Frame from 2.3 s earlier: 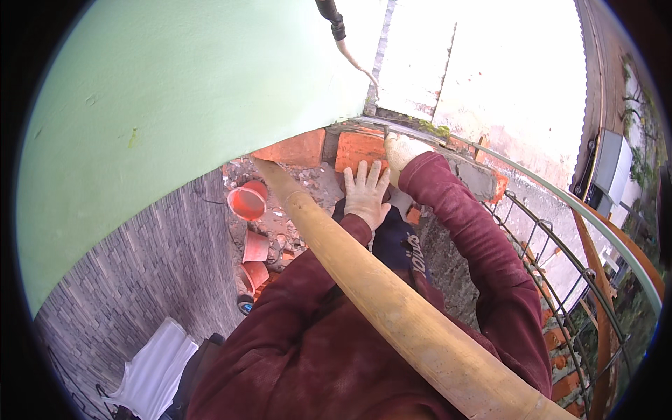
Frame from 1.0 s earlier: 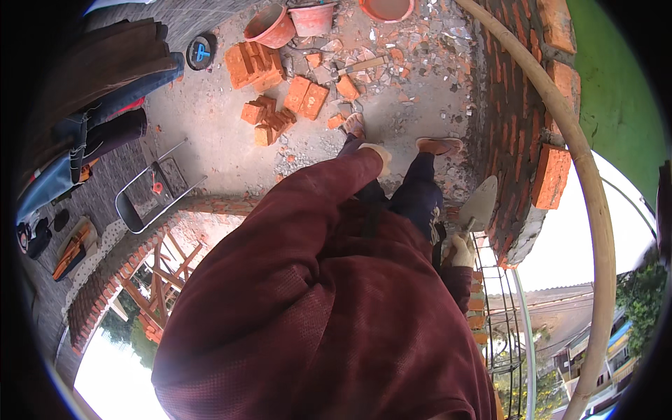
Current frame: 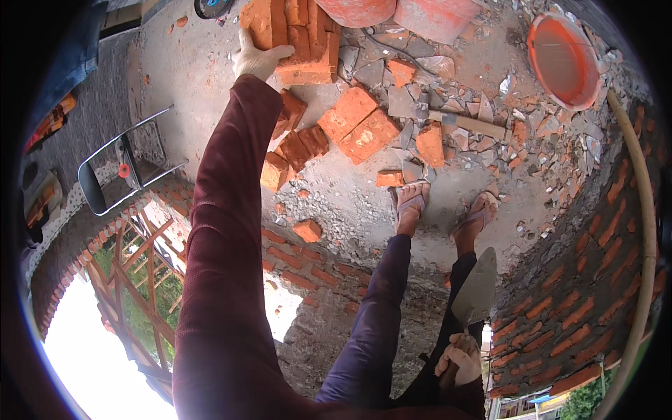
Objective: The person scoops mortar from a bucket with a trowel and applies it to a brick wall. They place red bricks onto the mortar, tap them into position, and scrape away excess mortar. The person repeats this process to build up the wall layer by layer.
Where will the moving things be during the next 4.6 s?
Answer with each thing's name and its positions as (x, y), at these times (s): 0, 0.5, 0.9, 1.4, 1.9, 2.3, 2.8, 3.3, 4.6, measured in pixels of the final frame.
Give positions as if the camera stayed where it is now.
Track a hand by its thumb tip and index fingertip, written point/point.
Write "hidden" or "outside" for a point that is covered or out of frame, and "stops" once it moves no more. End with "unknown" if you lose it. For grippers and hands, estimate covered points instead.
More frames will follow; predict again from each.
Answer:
steel trowel with wooden handle: (474, 296) (527, 409) outside (449, 414) (431, 416) (434, 418) outside (541, 397) (522, 392)
red clay brick: (265, 25) hidden hidden outside (522, 417) (525, 409) (523, 416) hidden (536, 419)
left hand: (293, 46)/(254, 34) (351, 378)/(428, 368) outside outside (524, 390)/(526, 399) (527, 379)/(530, 389) (532, 379)/(538, 390) (533, 372)/(543, 371) (529, 385)/(536, 390)
right hand: (455, 349)/(454, 338) outside/(479, 402) outside (440, 413)/(437, 407) (416, 419)/(413, 412) outside/(413, 418) outside (500, 401)/(501, 400) (509, 400)/(508, 399)

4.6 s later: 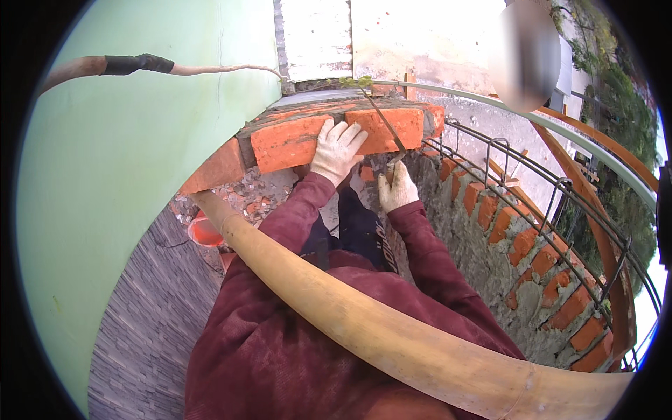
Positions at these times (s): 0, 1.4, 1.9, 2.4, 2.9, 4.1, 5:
steel trowel with wooden handle: (390, 129) (385, 107) (390, 100) (441, 171) (383, 147) (414, 164) (385, 162)
left hand: (359, 157)/(365, 132) (366, 156)/(372, 137) (364, 156)/(370, 135) (350, 182)/(354, 161) (251, 256)/(245, 248) (355, 139)/(358, 110) (344, 136)/(345, 113)
right hand: (382, 176)/(392, 163) (406, 147)/(409, 134) (422, 141)/(420, 123) (470, 212)/(468, 195) (393, 162)/(388, 150) (421, 180)/(419, 162) (418, 192)/(410, 171)

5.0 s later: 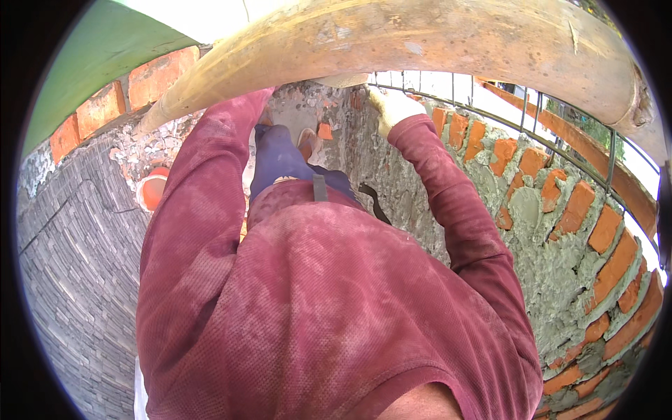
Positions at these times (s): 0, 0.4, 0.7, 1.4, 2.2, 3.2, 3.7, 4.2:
steel trowel with wooden handle: (348, 81) (353, 79) (373, 88) (322, 89) (277, 89) (249, 77) (224, 127) (206, 174)
left hand: (306, 63)/(309, 43) (305, 59)/(307, 41) (281, 65)/(277, 46) (243, 245)/(242, 243) (212, 260)/(212, 255) (231, 285)/(224, 277) (319, 266)/(311, 260) (302, 240)/(289, 236)
right hand: (382, 111)/(374, 92) (363, 99)/(361, 81) (380, 107)/(375, 93) (331, 107)/(328, 96) (278, 105)/(279, 93) (253, 91)/(255, 79) (298, 116)/(299, 111) (207, 164)/(210, 163)

